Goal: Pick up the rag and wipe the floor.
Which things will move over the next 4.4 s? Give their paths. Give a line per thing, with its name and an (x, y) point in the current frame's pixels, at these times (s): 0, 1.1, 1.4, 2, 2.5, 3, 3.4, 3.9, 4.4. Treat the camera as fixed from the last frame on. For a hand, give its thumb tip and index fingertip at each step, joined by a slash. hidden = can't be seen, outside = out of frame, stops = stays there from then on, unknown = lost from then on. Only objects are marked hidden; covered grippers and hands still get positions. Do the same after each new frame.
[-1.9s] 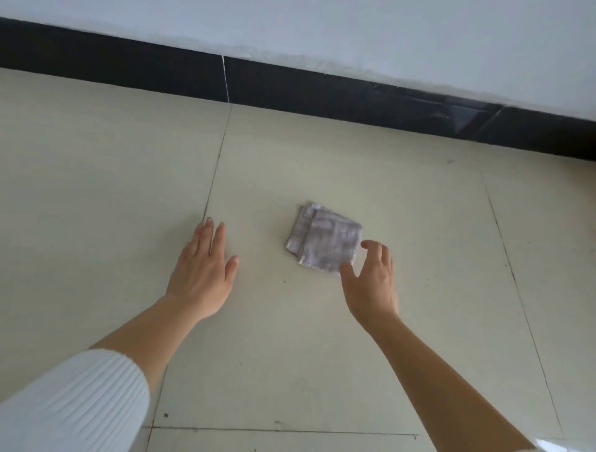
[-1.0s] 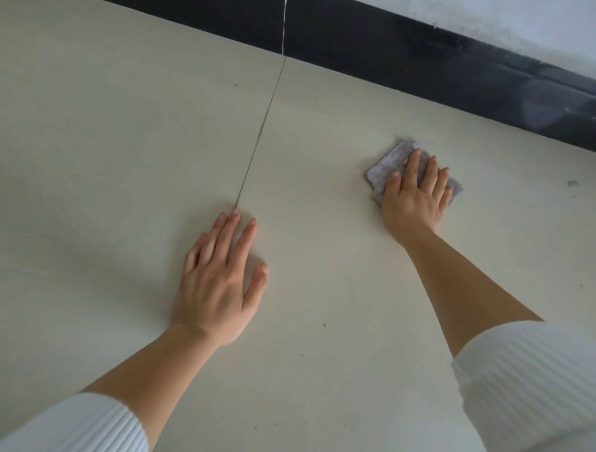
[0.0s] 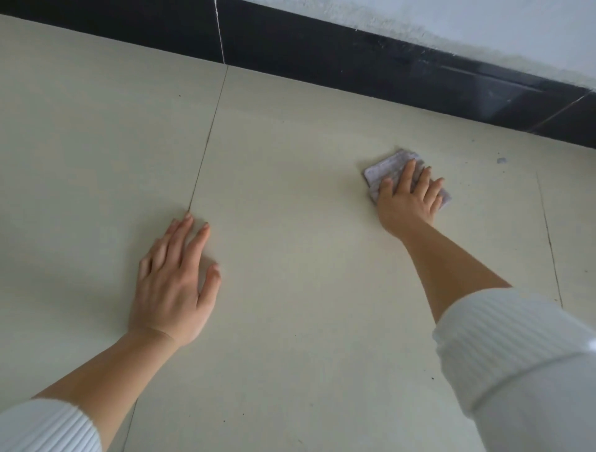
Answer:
gray-purple rag: (406, 185) (338, 345) (406, 268) (372, 358) (385, 406) (424, 223) (411, 259) outside (387, 436)
left hand: (211, 266)/(201, 229) (220, 308)/(195, 263) (224, 310)/(197, 262) (224, 309)/(197, 263) (261, 308)/(244, 260) (260, 307)/(243, 260) (259, 307)/(243, 264) (250, 338)/(245, 280) (132, 396)/(128, 333)
right hand: (387, 179)/(412, 163) (336, 350)/(334, 310) (404, 269)/(418, 239) (348, 369)/(378, 324) (373, 422)/(384, 376) (412, 225)/(431, 202) (399, 263)/(413, 232) outside/(375, 444) (370, 447)/(387, 393)

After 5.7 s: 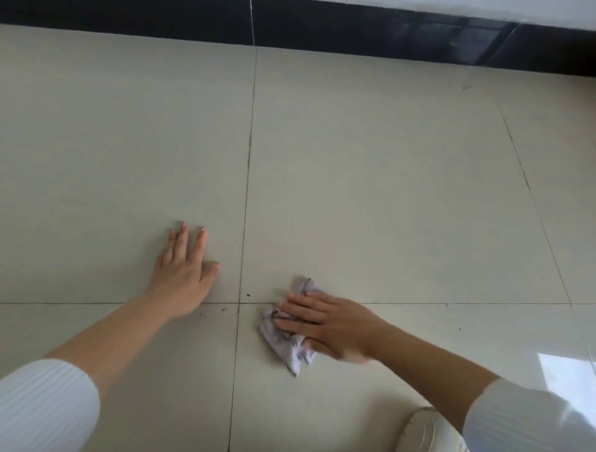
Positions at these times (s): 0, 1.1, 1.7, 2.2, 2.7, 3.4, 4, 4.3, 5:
gray-purple rag: (296, 328) (322, 191) (345, 146) (217, 151) (315, 106) (326, 130) (247, 267) (344, 201) (225, 316)
left hand: (217, 259)/(200, 224) (188, 241)/(174, 209) (189, 207)/(180, 182) (189, 207)/(181, 182) (189, 207)/(182, 184) (189, 209)/(181, 185) (188, 208)/(183, 186) (188, 207)/(183, 186) (139, 296)/(125, 255)
right hand: (306, 340)/(285, 315) (314, 197)/(318, 172) (339, 149)/(347, 129) (210, 160)/(198, 140) (301, 105)/(322, 91) (317, 133)/(331, 119) (258, 294)/(243, 248) (337, 206)/(348, 184) (233, 337)/(220, 300)

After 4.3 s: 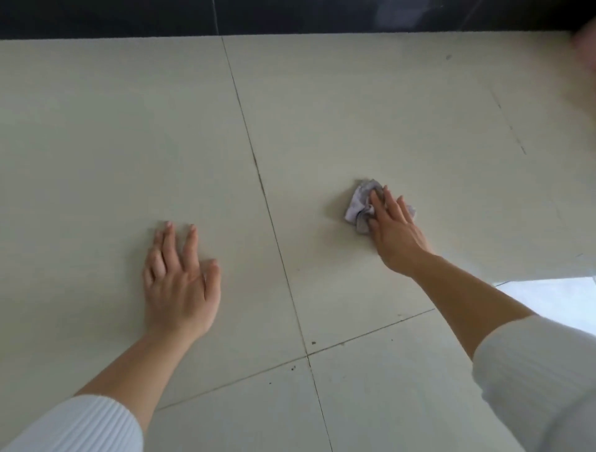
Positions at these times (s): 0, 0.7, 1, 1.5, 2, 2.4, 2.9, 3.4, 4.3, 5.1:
gray-purple rag: (377, 208) (293, 372) (393, 305) outside (256, 300) outside (116, 294) (151, 290) (232, 214) (45, 317)
left hand: (211, 261)/(190, 234) (194, 393)/(157, 348) outside/(101, 423) outside outside outside outside outside outside outside
right hand: (372, 216)/(375, 189) (306, 391)/(283, 358) (387, 319)/(396, 286) outside/(186, 444) (241, 323)/(252, 279) outside/(113, 438) (108, 310)/(112, 268) (138, 312)/(147, 281) (220, 221)/(231, 191) (49, 329)/(35, 313)

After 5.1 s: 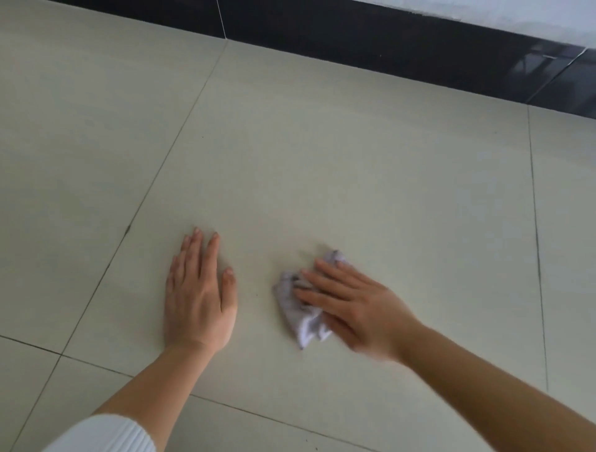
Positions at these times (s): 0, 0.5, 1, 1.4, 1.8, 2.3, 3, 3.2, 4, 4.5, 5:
gray-purple rag: (315, 298) (325, 160) (448, 160) (261, 159) (407, 189) (312, 355) (362, 286) (231, 324) outside (422, 451) (74, 432)
left hand: (224, 269)/(210, 237) (227, 270)/(210, 237) (226, 269)/(210, 236) (226, 269)/(210, 237) (228, 270)/(212, 237) (228, 272)/(215, 237) (211, 298)/(210, 256) (170, 341)/(166, 299) outside/(110, 387) (93, 432)/(102, 359) (43, 359)/(34, 304)
right hand: (319, 313)/(304, 288) (317, 172)/(325, 141) (436, 159)/(456, 144) (253, 170)/(255, 138) (399, 198)/(409, 174) (304, 387)/(311, 332) (350, 295)/(367, 260) (218, 339)/(214, 294) outside outside/(433, 424) outside/(56, 407)

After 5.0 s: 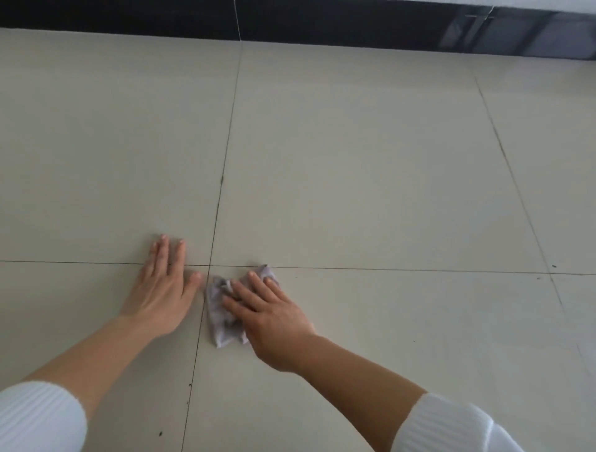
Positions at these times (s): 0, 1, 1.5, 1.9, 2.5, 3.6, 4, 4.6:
gray-purple rag: (241, 306) (203, 292) (325, 190) (222, 194) (270, 241) (200, 120) (293, 93) (174, 143)
left hand: (198, 270)/(177, 237) (165, 265)/(135, 238) (166, 264)/(135, 238) (160, 265)/(134, 238) (154, 256)/(134, 232) (171, 190)/(157, 174) stops
right hand: (247, 325)/(224, 291) (207, 312)/(188, 281) (318, 196)/(330, 175) (211, 203)/(207, 178) (272, 255)/(263, 230) (192, 126)/(190, 104) (285, 97)/(299, 84) (173, 149)/(161, 135)

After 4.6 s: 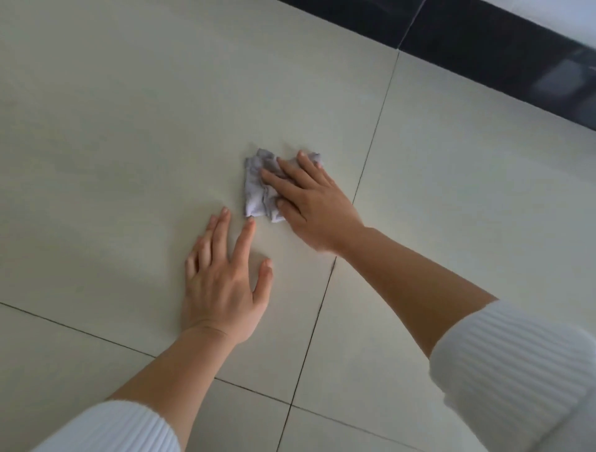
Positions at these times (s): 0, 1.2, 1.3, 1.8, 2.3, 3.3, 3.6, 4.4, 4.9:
gray-purple rag: (282, 186) (416, 335) (407, 299) (244, 342) (429, 390) (295, 351) (80, 355) (82, 288) (186, 263)
left hand: (263, 260)/(245, 222) (269, 269)/(248, 216) (238, 290)/(228, 231) (169, 352)/(152, 286) (94, 409)/(108, 330) outside outside outside outside
right hand: (280, 197)/(267, 168) (415, 359)/(421, 314) (399, 307)/(415, 275) (239, 365)/(236, 324) (418, 405)/(439, 369) (277, 365)/(306, 325) (55, 389)/(77, 334) (60, 323)/(83, 276) (168, 278)/(196, 245)

